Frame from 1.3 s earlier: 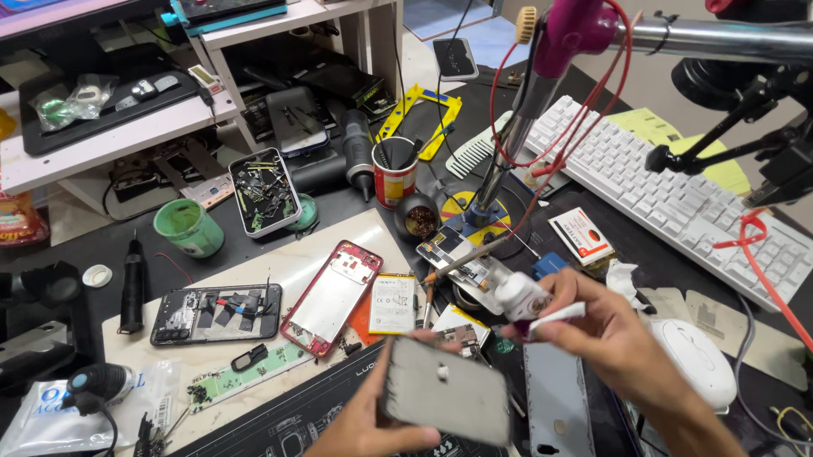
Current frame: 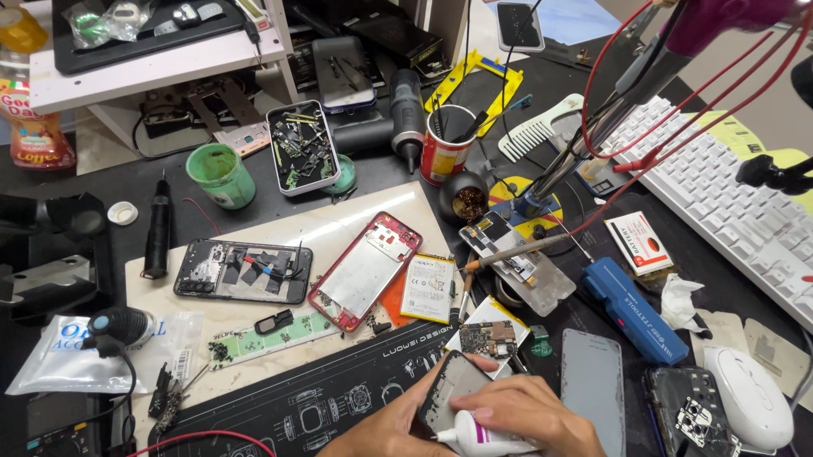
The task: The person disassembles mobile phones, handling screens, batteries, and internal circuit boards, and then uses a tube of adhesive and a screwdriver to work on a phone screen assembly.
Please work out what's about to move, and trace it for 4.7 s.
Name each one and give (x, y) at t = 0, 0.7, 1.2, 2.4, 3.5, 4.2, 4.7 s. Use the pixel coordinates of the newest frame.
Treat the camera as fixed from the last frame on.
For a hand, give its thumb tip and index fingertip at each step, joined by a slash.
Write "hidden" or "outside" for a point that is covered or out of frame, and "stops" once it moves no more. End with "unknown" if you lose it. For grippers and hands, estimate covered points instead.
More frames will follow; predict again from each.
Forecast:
gray phone screen assembly: (453, 394) (458, 410) (453, 407) (449, 441) (474, 346) (466, 261) (425, 253)
white and purple adhesive tube: (486, 437) (504, 400) (484, 421) (505, 363) hidden (462, 379) (462, 379)
blue electric screwdriver tool: (631, 311) (631, 311) (631, 311) (631, 311) (631, 311) (649, 302) (675, 358)
left hand: outside/(484, 367) (454, 453)/(479, 370) outside/(485, 367) outside/(450, 437) (491, 409)/(491, 347) (476, 243)/(510, 245) (381, 216)/(464, 239)
right hand: (475, 437)/(473, 395) (495, 417)/(493, 382) (469, 432)/(468, 389) (490, 385)/(501, 362) (554, 383)/(534, 353) (619, 314)/(654, 274) (666, 356)/(655, 336)

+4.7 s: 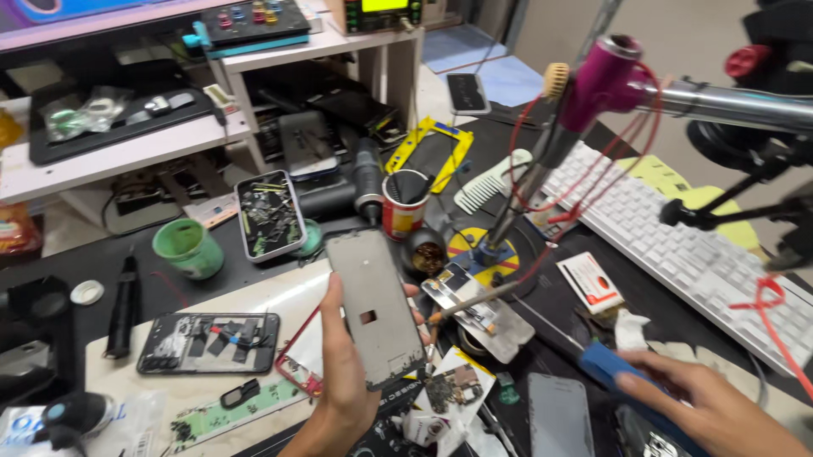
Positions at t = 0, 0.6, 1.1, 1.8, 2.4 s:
blue electric screwdriver tool: (633, 386) (549, 437) (537, 438) (532, 444) (544, 444)
left hand: (330, 276)/(413, 290) (335, 270)/(415, 291) (354, 288)/(414, 307) (341, 277)/(405, 290) (340, 280)/(410, 297)
right hand: (624, 385)/(615, 365) (532, 454)/(525, 396) (516, 454)/(519, 389) outside/(515, 395) outside/(535, 397)

